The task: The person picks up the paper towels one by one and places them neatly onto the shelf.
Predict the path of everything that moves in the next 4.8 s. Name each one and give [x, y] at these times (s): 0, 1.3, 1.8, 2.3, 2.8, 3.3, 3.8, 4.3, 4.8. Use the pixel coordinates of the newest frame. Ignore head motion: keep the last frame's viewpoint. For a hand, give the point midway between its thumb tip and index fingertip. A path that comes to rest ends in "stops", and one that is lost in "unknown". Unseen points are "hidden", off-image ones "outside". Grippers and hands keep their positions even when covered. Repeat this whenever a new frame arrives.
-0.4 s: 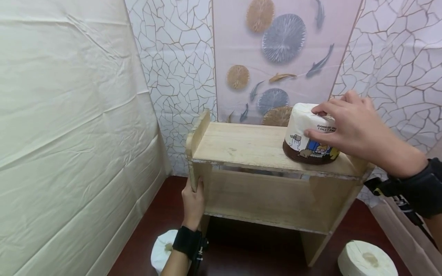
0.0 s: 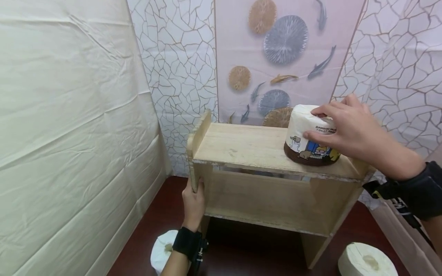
right hand: [311, 126] [341, 131] [370, 161] [370, 190] [339, 193] [334, 198] stops

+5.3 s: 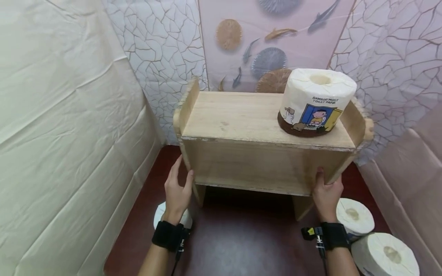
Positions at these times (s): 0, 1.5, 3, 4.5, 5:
left hand: [192, 163] [194, 194] [189, 213] stops

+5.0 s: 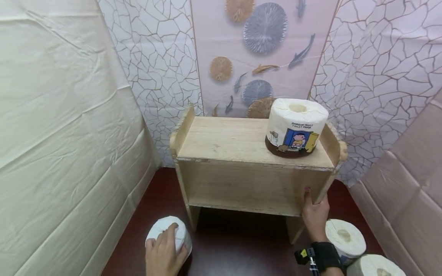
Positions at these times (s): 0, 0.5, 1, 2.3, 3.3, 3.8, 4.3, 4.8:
white wrapped toilet paper roll with black print: [169, 238] [171, 236] [171, 232] [179, 220] [185, 209] [185, 205] [188, 193] [189, 183]
left hand: [185, 233] [186, 231] [186, 228] [193, 213] [198, 202] [197, 195] [198, 182] [200, 172]

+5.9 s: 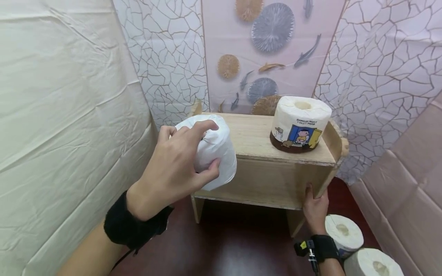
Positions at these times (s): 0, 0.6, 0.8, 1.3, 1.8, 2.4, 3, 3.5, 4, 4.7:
white wrapped toilet paper roll with black print: [208, 152] [213, 140] [213, 132] [221, 123] stops
left hand: [219, 145] [226, 131] [225, 125] [230, 117] [228, 115] [229, 112] [246, 104] [247, 102] [245, 96] [242, 99]

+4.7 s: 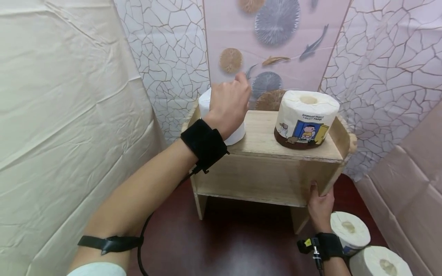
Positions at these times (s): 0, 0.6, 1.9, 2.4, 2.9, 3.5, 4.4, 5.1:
white wrapped toilet paper roll with black print: [223, 117] [225, 106] [231, 111] [230, 116] [232, 117] [234, 118] stops
left hand: [246, 95] [247, 94] [243, 105] [240, 104] [240, 104] [240, 103] [240, 104] [257, 98]

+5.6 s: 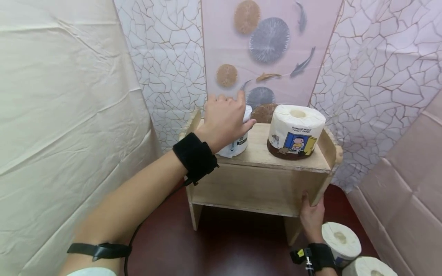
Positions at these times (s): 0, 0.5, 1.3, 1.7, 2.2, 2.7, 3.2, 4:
white wrapped toilet paper roll with black print: [229, 130] [228, 131] [226, 129] [225, 125] [224, 125] [225, 122] [224, 124] [226, 129]
left hand: [251, 108] [251, 115] [247, 107] [246, 106] [244, 111] [239, 115] [235, 117] [233, 121]

